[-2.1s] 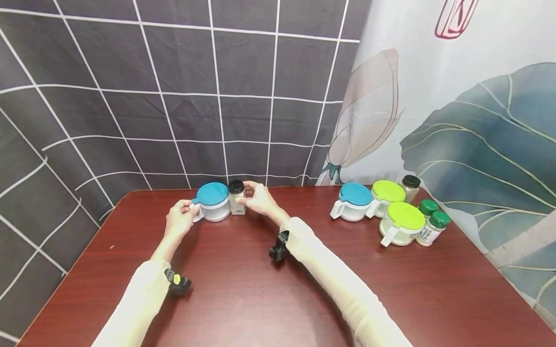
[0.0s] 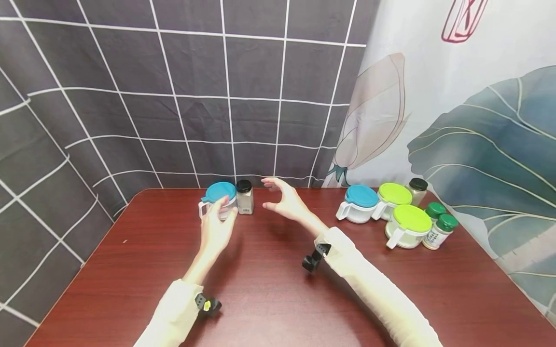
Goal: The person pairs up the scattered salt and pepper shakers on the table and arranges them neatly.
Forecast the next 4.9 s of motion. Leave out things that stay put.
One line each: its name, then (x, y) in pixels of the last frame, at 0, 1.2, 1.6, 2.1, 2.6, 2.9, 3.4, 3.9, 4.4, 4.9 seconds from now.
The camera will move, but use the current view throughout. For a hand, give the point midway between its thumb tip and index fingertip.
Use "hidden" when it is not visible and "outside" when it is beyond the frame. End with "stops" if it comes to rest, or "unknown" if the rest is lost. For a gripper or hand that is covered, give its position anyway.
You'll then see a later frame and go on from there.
left hand: (233, 202) (270, 208) (277, 208) (285, 209) (301, 211) (308, 212) (321, 212) (328, 213) (333, 213) (339, 209)
right hand: (266, 193) (292, 196) (298, 202) (308, 202) (320, 200) (328, 198) (345, 194) (355, 194) (366, 191) (377, 187)

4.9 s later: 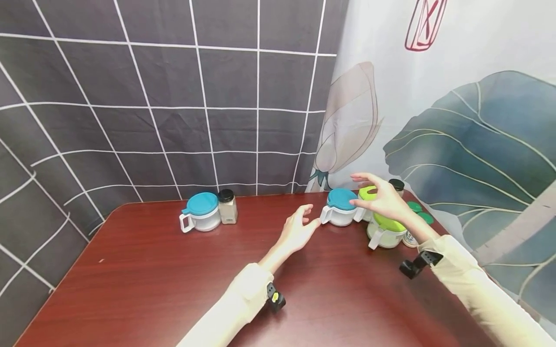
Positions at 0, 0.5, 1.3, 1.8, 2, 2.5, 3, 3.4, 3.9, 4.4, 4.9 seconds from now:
left hand: (320, 212) (323, 212) (329, 205) (338, 206) (341, 208) (353, 213) (364, 220) (371, 224) (380, 228) (385, 229) (387, 230)
right hand: (356, 189) (365, 186) (382, 186) (392, 187) (397, 188) (406, 193) (420, 197) (429, 202) (436, 207) stops

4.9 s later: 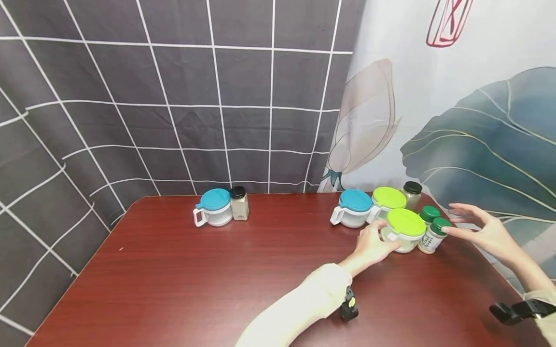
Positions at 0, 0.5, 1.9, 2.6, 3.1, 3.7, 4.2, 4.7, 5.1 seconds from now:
white seasoning pot with lime green lid: (404, 230) (404, 230) (400, 232) (398, 233) (398, 234) (396, 235) (391, 232) (384, 232) (378, 231)
labeled shaker with green cap: (434, 235) (434, 235) (435, 236) (434, 238) (433, 237) (431, 237) (428, 235) (420, 234) (416, 233)
left hand: (400, 234) (397, 233) (387, 229) (385, 229) (385, 231) (382, 232) (377, 231) (368, 229) (362, 229)
right hand: (455, 217) (451, 224) (446, 231) (442, 235) (441, 235) (438, 232) (435, 230) (429, 229) (423, 228)

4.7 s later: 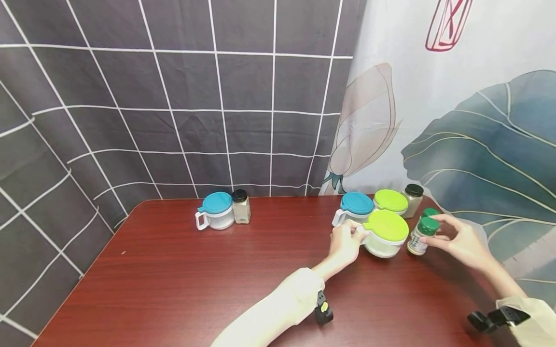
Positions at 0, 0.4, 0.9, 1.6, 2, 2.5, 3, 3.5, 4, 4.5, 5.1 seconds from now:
white seasoning pot with lime green lid: (386, 234) (380, 233) (372, 235) (356, 234) (346, 232) (336, 231) (325, 229) (316, 228) (309, 228) (302, 226) (296, 225)
labeled shaker with green cap: (422, 236) (418, 235) (410, 233) (398, 231) (390, 231) (379, 228) (367, 226) (355, 224) (344, 223) (336, 222) (329, 221)
left hand: (370, 232) (364, 232) (355, 233) (340, 232) (331, 231) (321, 231) (311, 231) (303, 229) (295, 230) (289, 229) (283, 228)
right hand: (431, 231) (425, 231) (419, 229) (406, 226) (396, 225) (386, 224) (373, 220) (360, 219) (349, 219) (341, 218) (334, 216)

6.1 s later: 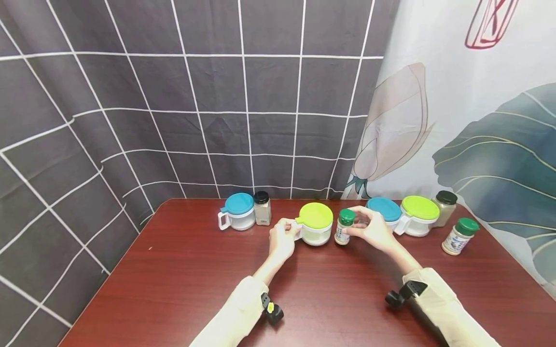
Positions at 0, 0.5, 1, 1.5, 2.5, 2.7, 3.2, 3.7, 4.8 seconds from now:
white seasoning pot with lime green lid: (314, 224) (313, 221) (310, 218) (308, 215) (304, 213) stops
labeled shaker with green cap: (344, 227) (340, 223) (335, 217) (332, 215) (328, 214) stops
left hand: (302, 227) (301, 224) (298, 221) (297, 218) (293, 215) stops
right hand: (349, 221) (345, 217) (339, 212) (338, 208) (334, 208) stops

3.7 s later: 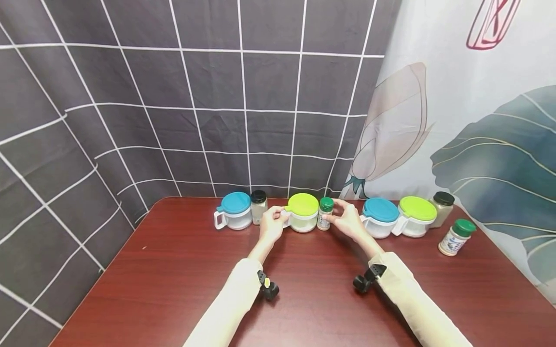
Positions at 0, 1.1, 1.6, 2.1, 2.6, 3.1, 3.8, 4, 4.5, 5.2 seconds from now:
left hand: (291, 213) (289, 212) (286, 210) (288, 212) (299, 216) (308, 218) (323, 220) (327, 221) (340, 226) (347, 225)
right hand: (331, 209) (330, 208) (333, 203) (339, 200) (350, 200) (363, 204) (377, 204) (380, 204) (391, 207) (405, 207)

